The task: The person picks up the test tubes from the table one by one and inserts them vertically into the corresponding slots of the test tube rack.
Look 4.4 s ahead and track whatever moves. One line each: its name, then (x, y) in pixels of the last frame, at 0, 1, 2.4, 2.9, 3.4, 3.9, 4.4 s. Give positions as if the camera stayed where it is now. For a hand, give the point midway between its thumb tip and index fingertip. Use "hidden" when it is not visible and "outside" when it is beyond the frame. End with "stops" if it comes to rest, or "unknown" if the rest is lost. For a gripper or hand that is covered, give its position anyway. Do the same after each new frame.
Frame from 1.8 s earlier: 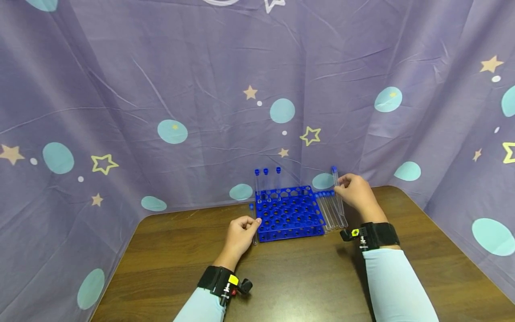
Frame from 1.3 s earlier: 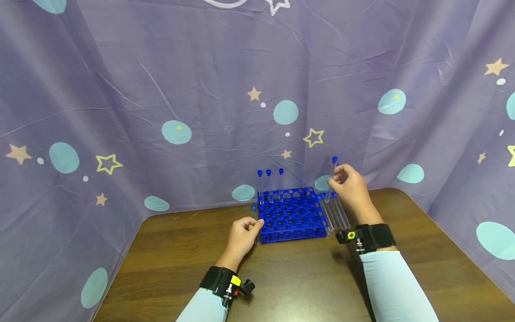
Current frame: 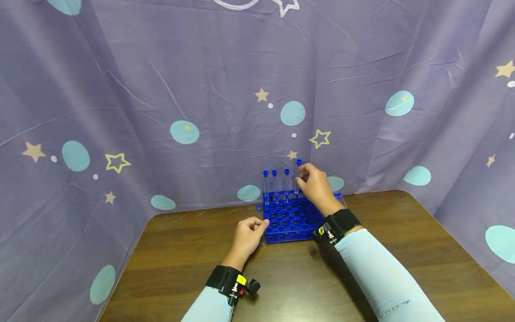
right hand: (292, 175) (292, 183) (324, 187) (334, 196) (338, 200) (340, 204) (339, 206)

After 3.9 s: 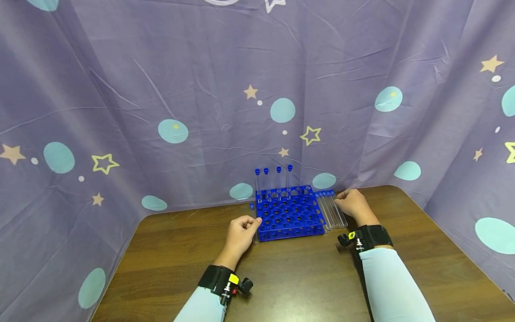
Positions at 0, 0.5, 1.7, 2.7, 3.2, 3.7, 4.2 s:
clear test tube with blue cap: (340, 208) (341, 209) (341, 209) (330, 183) (316, 177) (304, 175) (300, 180)
right hand: (332, 201) (332, 203) (333, 206) (325, 179) (311, 176) (299, 172) (296, 177)

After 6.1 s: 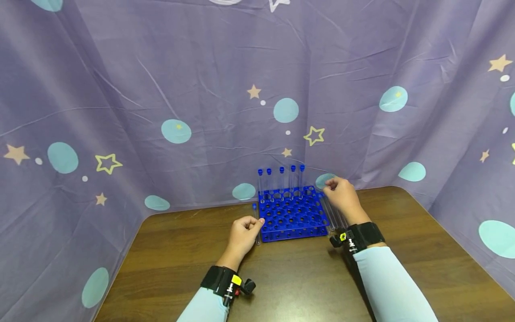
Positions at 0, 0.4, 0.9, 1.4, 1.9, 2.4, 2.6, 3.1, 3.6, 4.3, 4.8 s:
clear test tube with blue cap: (340, 213) (340, 213) (340, 213) (340, 210) (343, 209) (343, 209) (343, 209) (343, 209) (341, 207) (333, 187) (330, 183)
right hand: (320, 187) (328, 193) (332, 202) (332, 205) (334, 205) (334, 206) (334, 205) (333, 206) (333, 203) (328, 183) (324, 177)

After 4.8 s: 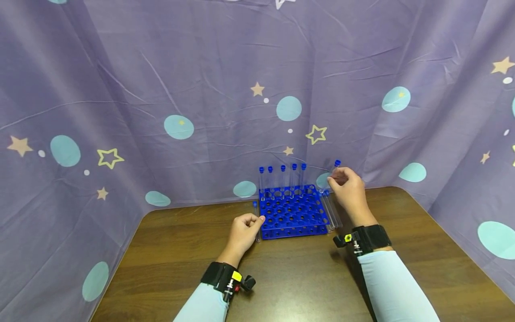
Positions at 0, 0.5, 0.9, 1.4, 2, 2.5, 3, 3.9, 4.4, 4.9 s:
clear test tube with blue cap: (332, 182) (323, 178) (318, 177) (313, 180) stops
left hand: (257, 222) (257, 221) (257, 222) (257, 222) (257, 222) (257, 222) (257, 222) (253, 219) (248, 214) (248, 212)
right hand: (326, 176) (319, 175) (315, 175) (309, 177) (308, 179) (308, 180) (313, 189) (309, 198) stops

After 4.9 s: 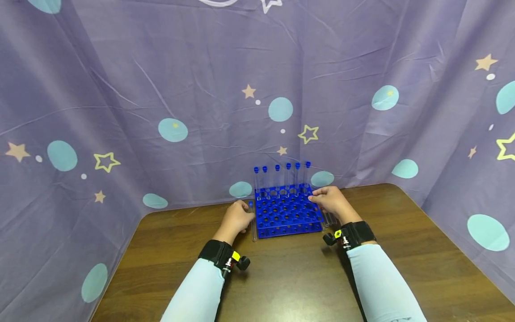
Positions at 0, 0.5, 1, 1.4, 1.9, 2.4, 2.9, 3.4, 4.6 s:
clear test tube with blue cap: (253, 222) (250, 223) (243, 209) (241, 191) (253, 182) (257, 191) stops
left hand: (244, 212) (244, 219) (236, 200) (234, 180) (245, 174) (249, 182) (252, 185) stops

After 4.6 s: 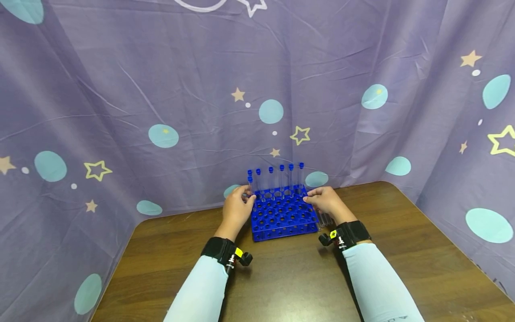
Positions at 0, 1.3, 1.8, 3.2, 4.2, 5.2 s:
clear test tube with blue cap: (325, 211) (325, 211) (325, 211) (324, 208) (328, 204) (325, 189)
left hand: (247, 191) (249, 218) stops
right hand: (299, 198) (299, 198) (304, 195) (317, 202) (320, 198) (320, 182)

